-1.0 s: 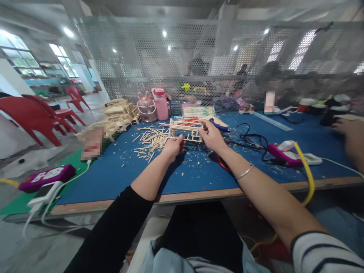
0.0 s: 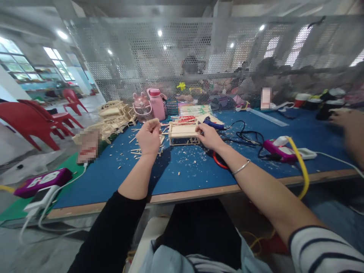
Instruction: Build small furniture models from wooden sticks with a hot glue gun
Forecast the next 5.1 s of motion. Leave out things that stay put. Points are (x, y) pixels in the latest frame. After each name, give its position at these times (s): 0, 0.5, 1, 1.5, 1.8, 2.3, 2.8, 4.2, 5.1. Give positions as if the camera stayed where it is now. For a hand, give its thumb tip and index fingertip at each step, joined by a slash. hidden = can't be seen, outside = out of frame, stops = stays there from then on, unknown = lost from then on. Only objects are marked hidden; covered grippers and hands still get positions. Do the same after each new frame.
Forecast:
left hand: (160, 125)/(158, 121) (186, 144)/(185, 144) (186, 144)/(184, 145) (188, 143)/(186, 144) (185, 143)/(184, 145) (185, 143)/(183, 146) (185, 142)/(183, 146) (128, 129)/(131, 137) (159, 149)/(160, 149)
right hand: (198, 136)/(196, 133) (197, 135)/(194, 135) (197, 136)/(194, 136) (196, 135)/(193, 136) (195, 136)/(193, 136) (195, 136)/(193, 136) (195, 136)/(193, 136) (200, 127)/(201, 123) (203, 125)/(203, 123)

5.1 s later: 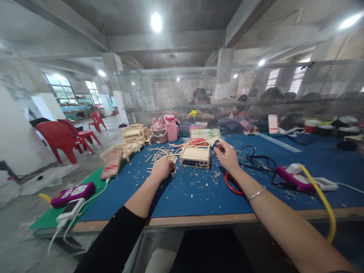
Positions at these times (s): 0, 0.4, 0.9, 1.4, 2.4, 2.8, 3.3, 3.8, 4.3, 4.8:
left hand: (174, 168)/(174, 168) (173, 166)/(172, 168) (178, 156)/(175, 164) (191, 161)/(190, 169) (183, 158)/(179, 166) (183, 157)/(179, 165) (158, 154)/(158, 151) (193, 163)/(191, 169) (194, 160)/(194, 165) (185, 161)/(186, 164)
right hand: (216, 148)/(215, 146) (215, 149)/(214, 147) (210, 151)/(209, 149) (196, 164)/(196, 160) (194, 168)/(197, 173) (193, 169)/(196, 175) (195, 170)/(196, 170) (198, 166)/(196, 168) (207, 154)/(205, 148) (212, 150)/(210, 148)

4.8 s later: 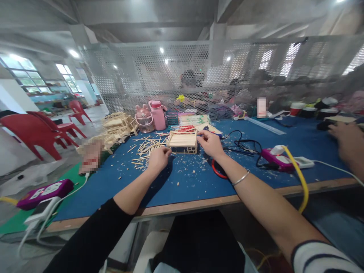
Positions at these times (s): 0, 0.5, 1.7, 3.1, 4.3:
left hand: (171, 151)/(172, 153) (182, 149)/(181, 151) stops

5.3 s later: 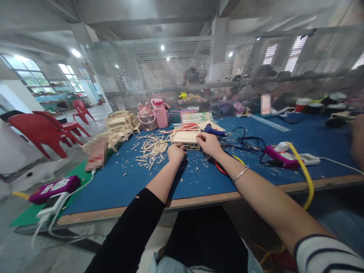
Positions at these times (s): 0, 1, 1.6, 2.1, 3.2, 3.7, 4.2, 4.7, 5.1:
left hand: (184, 148)/(186, 150) (183, 148)/(186, 149) (184, 150)/(184, 148) (176, 150)/(176, 151) (168, 145)/(168, 145) (189, 145)/(190, 150) (182, 146)/(184, 152) stops
right hand: (198, 139)/(196, 139) (197, 139)/(196, 139) (197, 139)/(196, 139) (202, 133)/(202, 131) (203, 132)/(204, 139) (190, 145)/(188, 147) (197, 137)/(196, 137) stops

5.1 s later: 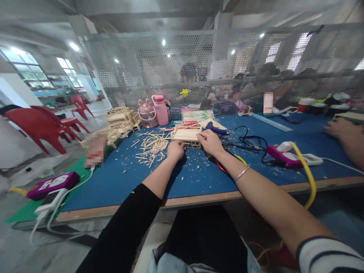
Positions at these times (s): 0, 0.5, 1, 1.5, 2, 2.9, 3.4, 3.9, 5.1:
right hand: (198, 136)/(195, 136) (198, 136)/(195, 137) (198, 136)/(195, 137) (198, 137)/(195, 137) (198, 136)/(195, 136) (209, 125)/(208, 120) unknown

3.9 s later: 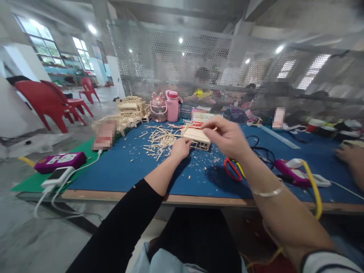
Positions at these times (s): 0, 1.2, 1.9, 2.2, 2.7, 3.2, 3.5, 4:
wooden stick furniture frame with slatted panel: (196, 138) (201, 137) (199, 134) (199, 133) (197, 135) (200, 128) (205, 133) (200, 138)
left hand: (192, 142)/(192, 148) (192, 142)/(192, 143) (190, 135)/(194, 137) (193, 136)/(196, 136) (195, 138)/(196, 138) (194, 124)/(197, 125) (203, 127)/(205, 127) (199, 134)/(201, 133)
right hand: (205, 134)/(200, 132) (217, 127)/(213, 130) (207, 132)/(205, 130) (203, 135)/(200, 134) (223, 126)/(218, 132) (217, 127)/(214, 132) (214, 129)/(210, 130) (208, 137)/(208, 138)

